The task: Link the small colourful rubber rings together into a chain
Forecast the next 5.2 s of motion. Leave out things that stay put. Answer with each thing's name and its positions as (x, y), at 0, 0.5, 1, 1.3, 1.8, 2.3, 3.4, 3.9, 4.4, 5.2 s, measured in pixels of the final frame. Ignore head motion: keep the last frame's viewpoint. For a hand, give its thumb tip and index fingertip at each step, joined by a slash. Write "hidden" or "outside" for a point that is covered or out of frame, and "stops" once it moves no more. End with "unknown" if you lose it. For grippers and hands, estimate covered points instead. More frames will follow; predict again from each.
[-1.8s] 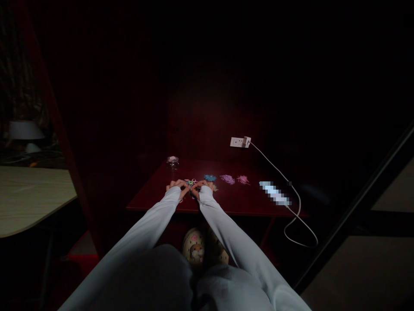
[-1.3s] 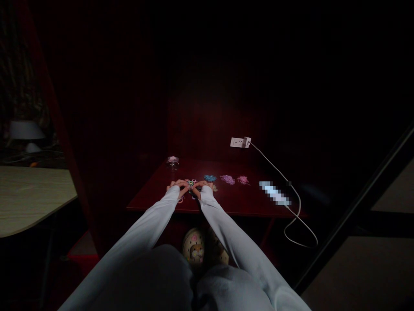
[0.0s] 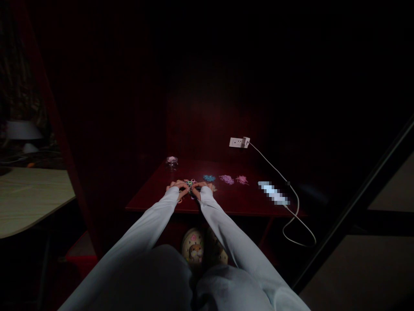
right hand: (192, 188)/(191, 188) (193, 189)/(192, 189) (202, 184)/(200, 185) (217, 183)/(216, 184) (213, 183)/(212, 183) (200, 184)/(199, 184) (195, 185)/(195, 189) (194, 186)/(194, 190) (196, 185)/(196, 190) (213, 182)/(212, 186)

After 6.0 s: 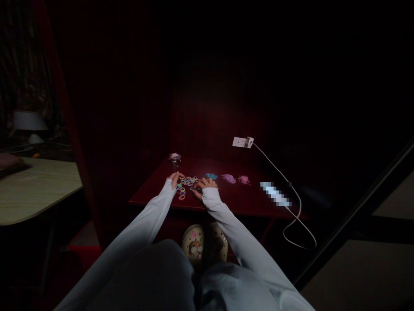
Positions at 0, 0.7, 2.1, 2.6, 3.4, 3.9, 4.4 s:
right hand: (193, 189)/(193, 189) (186, 193)/(187, 192) (198, 185)/(199, 187) (215, 182)/(216, 185) (179, 198)/(180, 196) (192, 186)/(193, 187) (185, 197)/(183, 195)

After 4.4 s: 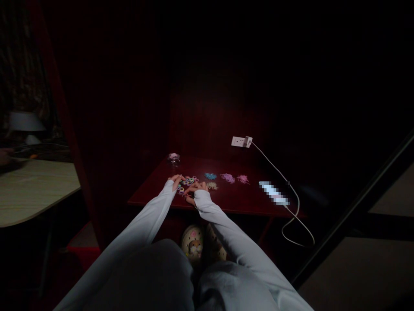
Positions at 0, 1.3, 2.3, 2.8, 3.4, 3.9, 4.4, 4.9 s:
left hand: (182, 173)/(183, 180) (189, 182)/(192, 185) (189, 179)/(188, 188) (183, 175)/(185, 181) unknown
right hand: (184, 197)/(182, 194) (190, 183)/(192, 188) (200, 179)/(200, 184) (215, 180)/(216, 182) (177, 194)/(178, 192) (179, 192)/(180, 192) (182, 189)/(183, 191) (190, 185)/(189, 187)

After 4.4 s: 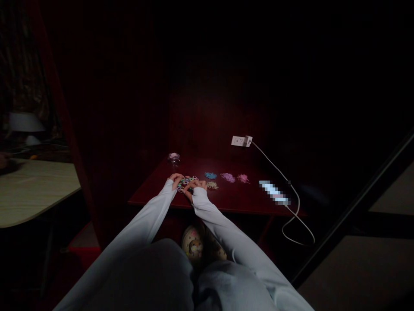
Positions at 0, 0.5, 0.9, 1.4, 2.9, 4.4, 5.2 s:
left hand: (181, 176)/(183, 178) (187, 181)/(187, 187) (187, 181)/(188, 185) (187, 181)/(188, 185) (181, 184)/(186, 182) stops
right hand: (182, 189)/(183, 190) (190, 185)/(189, 186) (189, 184)/(188, 189) (187, 186)/(188, 189) (201, 185)/(202, 182) (193, 185)/(190, 181) (190, 183)/(191, 184)

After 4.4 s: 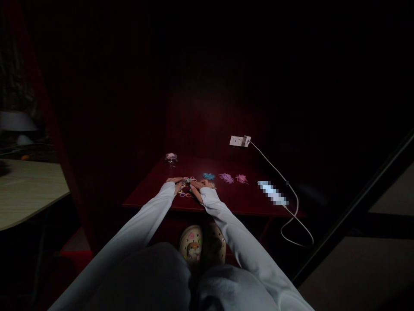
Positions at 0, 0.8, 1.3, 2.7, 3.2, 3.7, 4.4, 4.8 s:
right hand: (190, 186)/(188, 181) (188, 184)/(189, 184) (187, 183)/(188, 184) (183, 185)/(185, 186) (191, 181)/(192, 184) (210, 181)/(211, 181) (186, 186)/(185, 185) (185, 185)/(187, 185)

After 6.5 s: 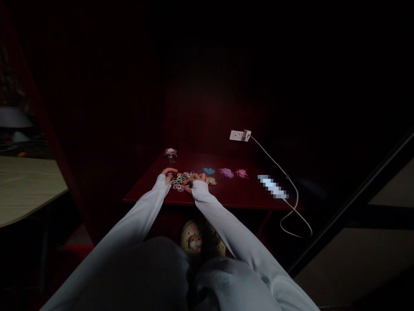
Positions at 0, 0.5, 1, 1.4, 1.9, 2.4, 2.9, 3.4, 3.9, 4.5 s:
left hand: (172, 177)/(176, 172) (173, 176)/(177, 174) (175, 177)/(179, 176) (174, 179)/(178, 177) (173, 180)/(178, 177) (173, 177)/(177, 173) (174, 176)/(178, 174) (173, 171)/(176, 172) (184, 175)/(186, 182) (185, 176)/(183, 182)
right hand: (182, 184)/(183, 184) (181, 182)/(184, 183) (218, 175)/(218, 178) (214, 174)/(215, 176) (179, 185)/(180, 184) (173, 185)/(173, 183) (173, 184)/(176, 186) (183, 171)/(187, 177) stops

